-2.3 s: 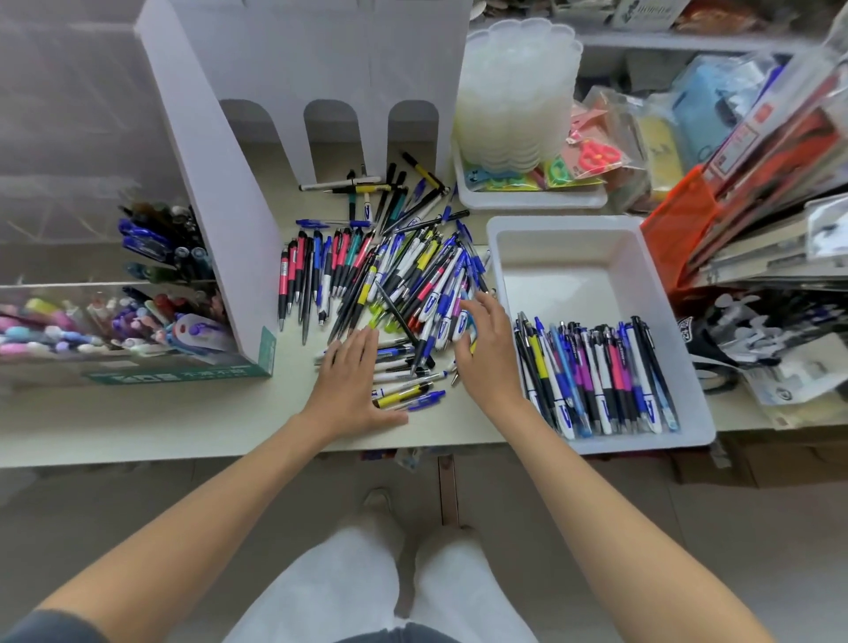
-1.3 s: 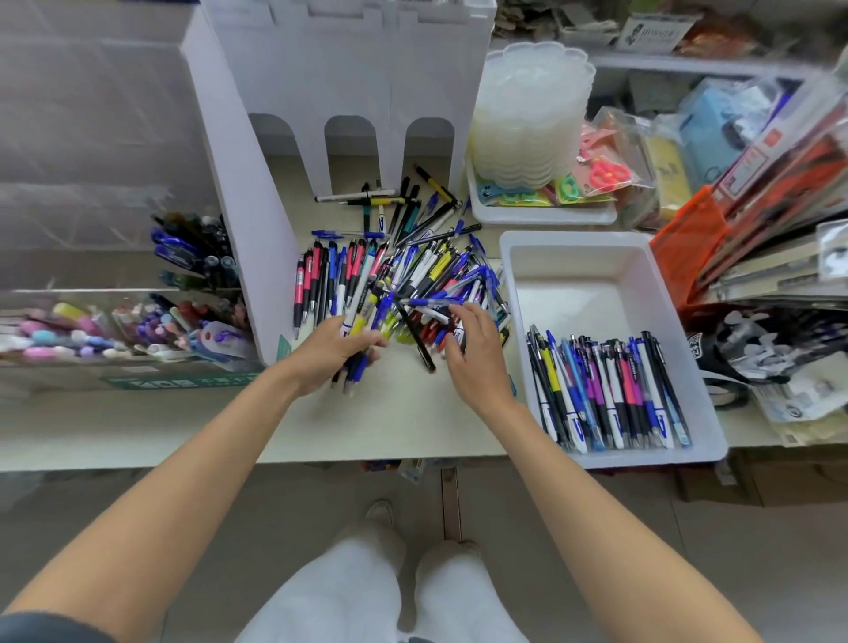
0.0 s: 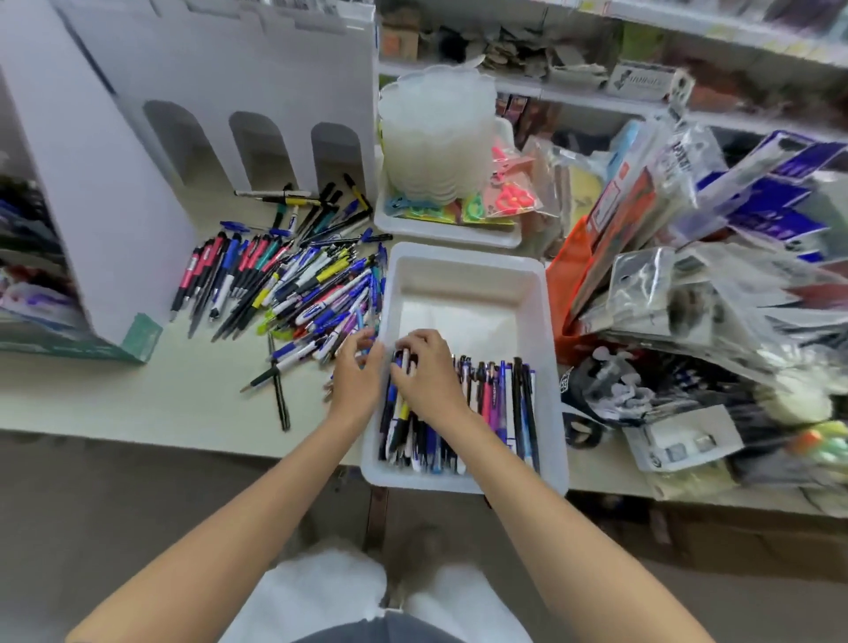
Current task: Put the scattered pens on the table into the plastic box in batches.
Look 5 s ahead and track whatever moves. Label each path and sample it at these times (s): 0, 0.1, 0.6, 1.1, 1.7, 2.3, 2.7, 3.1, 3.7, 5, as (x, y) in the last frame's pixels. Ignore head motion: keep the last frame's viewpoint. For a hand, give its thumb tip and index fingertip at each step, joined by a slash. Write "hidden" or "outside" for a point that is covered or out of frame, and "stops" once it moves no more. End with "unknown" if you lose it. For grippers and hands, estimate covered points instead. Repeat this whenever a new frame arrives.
bunch of blue, white and yellow pens: (400, 411) (399, 414) (411, 395) (411, 395) (411, 395) (411, 395) (411, 395) (411, 395) (411, 395) hidden
bunch of pink and black pens: (219, 272) (219, 272) (219, 272) (219, 272) (222, 261) (260, 272) (261, 275) (226, 252) (418, 303) (450, 407)
left hand: (375, 341)/(374, 330) (371, 340)/(374, 332) (392, 381)/(379, 355) (274, 293)/(279, 286) (256, 256)/(199, 242) (281, 278)/(257, 264) (273, 281)/(259, 271) (247, 247)/(240, 245) (434, 302)/(436, 304) (409, 369)/(421, 341)
right hand: (396, 364)/(397, 343) (397, 363)/(397, 342) (402, 371)/(406, 336) (376, 304)/(386, 274) (319, 278)/(332, 258) (306, 280)/(318, 256) (306, 287)/(321, 263) (307, 284)/(320, 261) (454, 268)/(453, 256) (458, 348)/(446, 342)

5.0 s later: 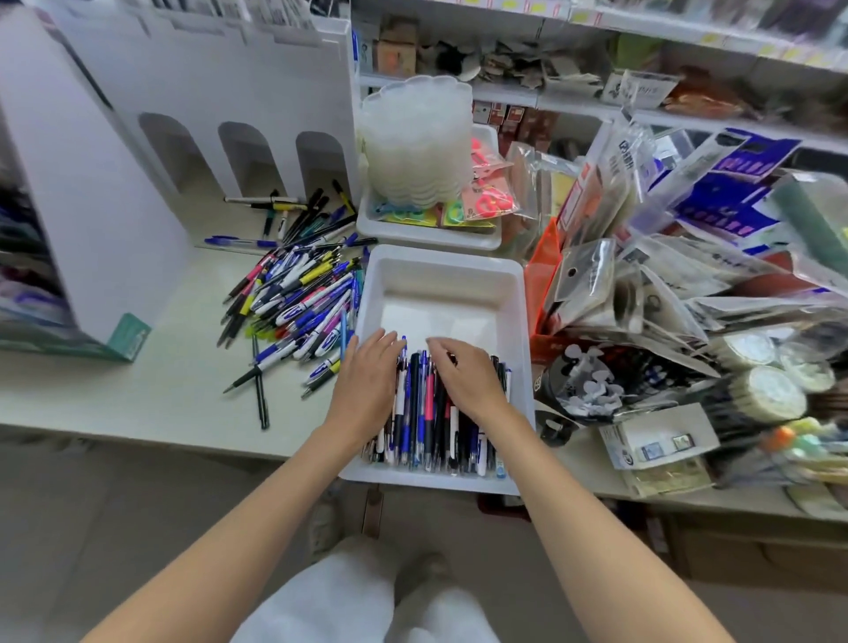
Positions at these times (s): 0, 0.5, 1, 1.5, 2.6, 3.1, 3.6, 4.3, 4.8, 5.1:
bunch of pink and black pens: (424, 404) (436, 413) (436, 415) (442, 413) (442, 413) (442, 413) (442, 413) (442, 413) (442, 413) hidden
bunch of black, white and blue pens: hidden hidden hidden hidden (299, 274) (294, 276) (244, 241) (306, 228) (425, 307) (447, 355)
left hand: (385, 367)/(398, 340) (422, 344)/(422, 369) (428, 355)/(435, 347) (301, 280)/(313, 280) (313, 289)/(296, 285) (311, 293)/(301, 287) (273, 256)/(272, 246) (344, 238)/(339, 236) (454, 313)/(451, 316) (473, 361)/(453, 331)
right hand: (432, 346)/(423, 341) (475, 378)/(490, 352) (464, 383)/(468, 352) (383, 311)/(383, 288) (324, 290)/(349, 263) (325, 290)/(348, 265) (323, 284)/(345, 265) (374, 236)/(384, 220) (468, 312)/(461, 299) (457, 310)/(482, 284)

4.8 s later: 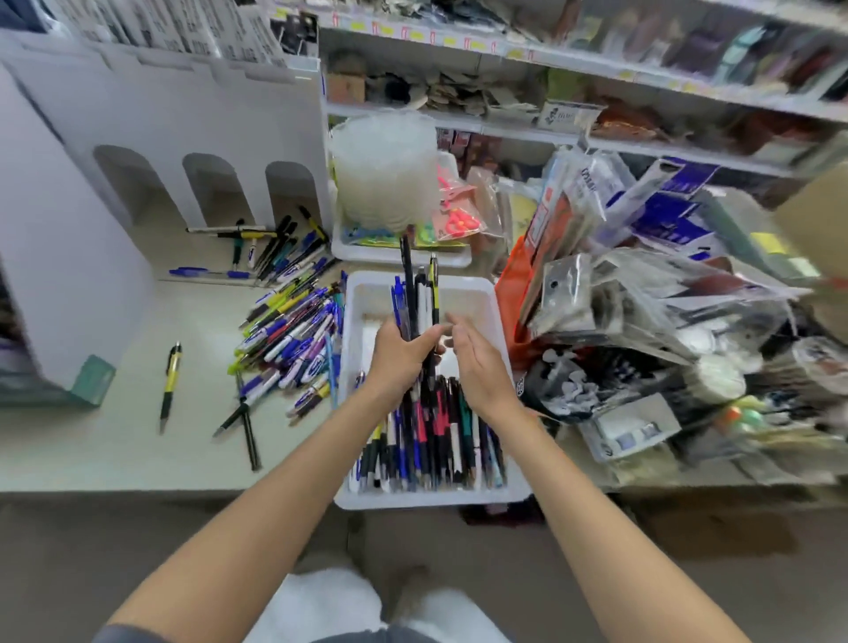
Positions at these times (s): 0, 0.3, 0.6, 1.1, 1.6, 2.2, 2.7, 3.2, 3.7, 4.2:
bunch of black, white and blue pens: (417, 325) (439, 368) (447, 375) (436, 417) (443, 424) stops
yellow pen with black grip: (170, 384) (170, 384) (170, 384) (170, 384) (170, 384) (170, 384) (170, 384) (215, 374) hidden hidden
slim black capped pen: (248, 426) (248, 426) (248, 426) (248, 426) (248, 426) (248, 426) (248, 426) (248, 426) (193, 358) hidden
left hand: (441, 329)/(439, 332) (462, 372)/(439, 345) (468, 395)/(440, 349) (423, 346)/(428, 342) (421, 354)/(427, 351) (416, 370)/(406, 344) (238, 325)/(238, 315) (253, 393)/(218, 373) (190, 383)/(187, 378) (262, 297)/(249, 305)
right hand: (454, 326)/(444, 315) (444, 326)/(462, 299) (426, 331)/(457, 271) (449, 353)/(440, 337) (458, 361)/(459, 330) (451, 382)/(458, 349) (345, 321)/(350, 297) (307, 341)/(306, 320) (314, 354)/(310, 332) (321, 327)/(317, 304)

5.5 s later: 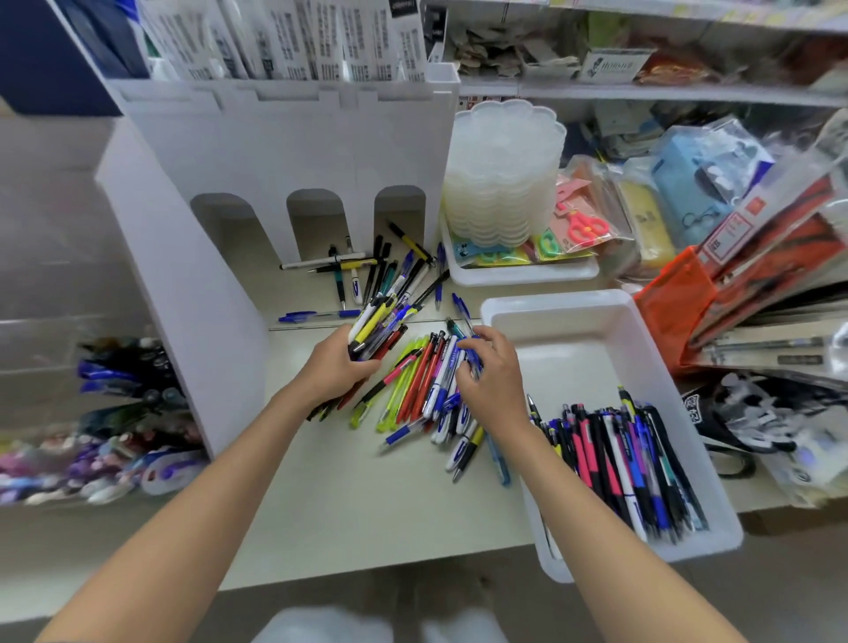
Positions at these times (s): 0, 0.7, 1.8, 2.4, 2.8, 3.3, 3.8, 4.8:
bunch of yellow, black and blue pens: (371, 338) (520, 382) (595, 429) (593, 471) (606, 477) (614, 466) (613, 470) (595, 467)
left hand: (381, 361)/(371, 338) (560, 405)/(540, 392) (609, 437)/(590, 441) (601, 465)/(536, 417) (588, 450)/(543, 403) (598, 431)/(561, 391) (582, 441)/(547, 398) (560, 382)/(547, 360)
right hand: (465, 365)/(458, 348) (570, 298)/(567, 272) (641, 380)/(630, 347) (574, 395)/(568, 418) (614, 468)/(596, 404) (628, 443)/(613, 406) (657, 438)/(632, 400) (610, 397)/(590, 388)

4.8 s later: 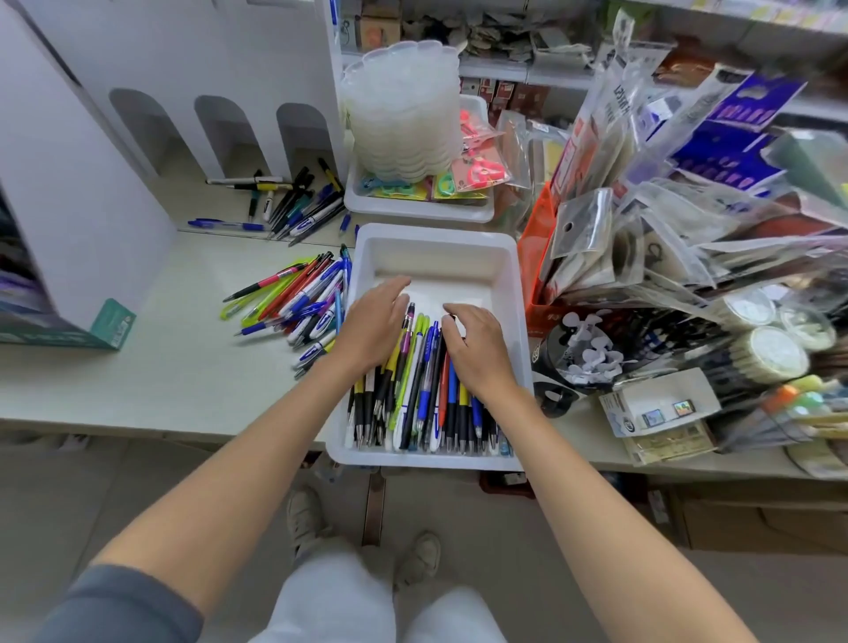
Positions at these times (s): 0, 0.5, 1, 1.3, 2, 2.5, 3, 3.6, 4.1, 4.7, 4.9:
bunch of yellow, black and blue pens: (421, 382) (423, 389) (421, 386) (416, 386) (406, 391) (414, 389) stops
bunch of neon green, red and purple pens: (269, 292) (269, 292) (269, 292) (269, 292) (269, 292) (269, 292) (302, 278) (311, 275) (282, 255) (443, 274) (450, 292)
left hand: (404, 298)/(407, 282) (424, 313)/(420, 343) (424, 403)/(406, 333) (421, 383)/(400, 330) (409, 327)/(407, 346) (288, 249)/(297, 246) (331, 303)/(301, 264) (317, 293)/(297, 277) (298, 268)/(283, 261) (449, 290)/(448, 272) (449, 299)/(460, 286)
right hand: (448, 318)/(440, 313) (450, 333)/(444, 328) (437, 369)/(445, 326) (438, 355)/(447, 311) (417, 357)/(435, 325) (352, 276)/(363, 260) (334, 291)/(352, 266) (343, 302)/(351, 280) (366, 296)/(367, 270) (491, 325)/(485, 298) (496, 328)/(488, 299)

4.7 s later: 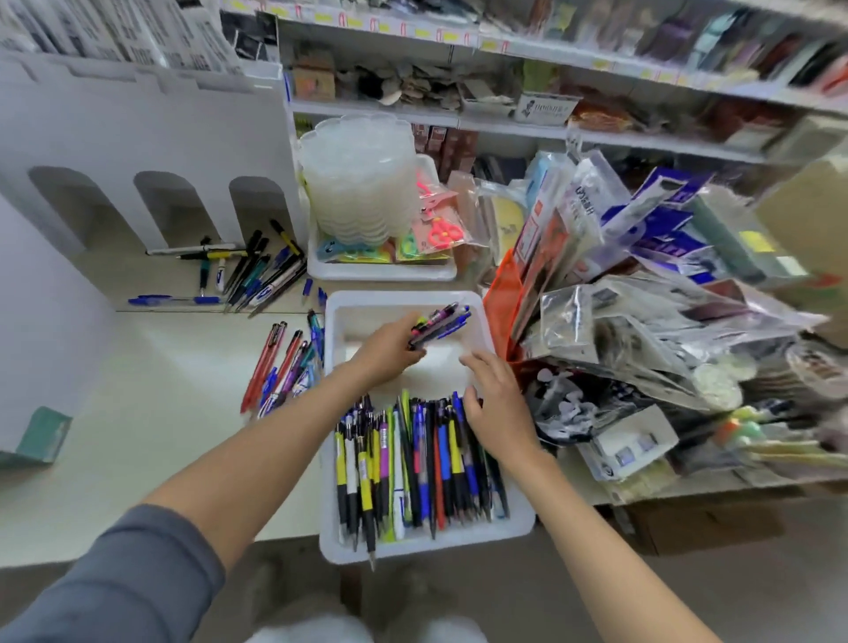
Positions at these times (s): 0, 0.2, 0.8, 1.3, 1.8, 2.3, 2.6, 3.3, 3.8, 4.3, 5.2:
bunch of neon green, red and purple pens: (417, 338) (423, 351) (414, 361) (403, 363) (412, 363) (422, 357) stops
bunch of red, white and blue pens: (285, 371) (285, 371) (285, 371) (285, 371) (285, 371) (285, 371) (285, 371) (285, 371) (285, 371) (305, 388) (284, 372)
left hand: (425, 353)/(422, 334) (423, 359)/(432, 344) (406, 372)/(408, 335) (337, 353)/(353, 338) (339, 355)/(348, 344) (378, 504)/(325, 416) (403, 557)/(354, 450) (393, 533)/(344, 441) (333, 397)/(309, 356) (335, 366)/(268, 333) (300, 399)/(256, 369)
right hand: (472, 388)/(463, 360) (477, 390)/(465, 361) (450, 357)/(430, 331) (422, 364)/(415, 348) (446, 350)/(432, 333) (363, 380)/(352, 377) (345, 398)/(374, 416) (356, 405)/(354, 401) (399, 388)/(399, 353) (359, 365)/(362, 338) (360, 380)/(356, 349)

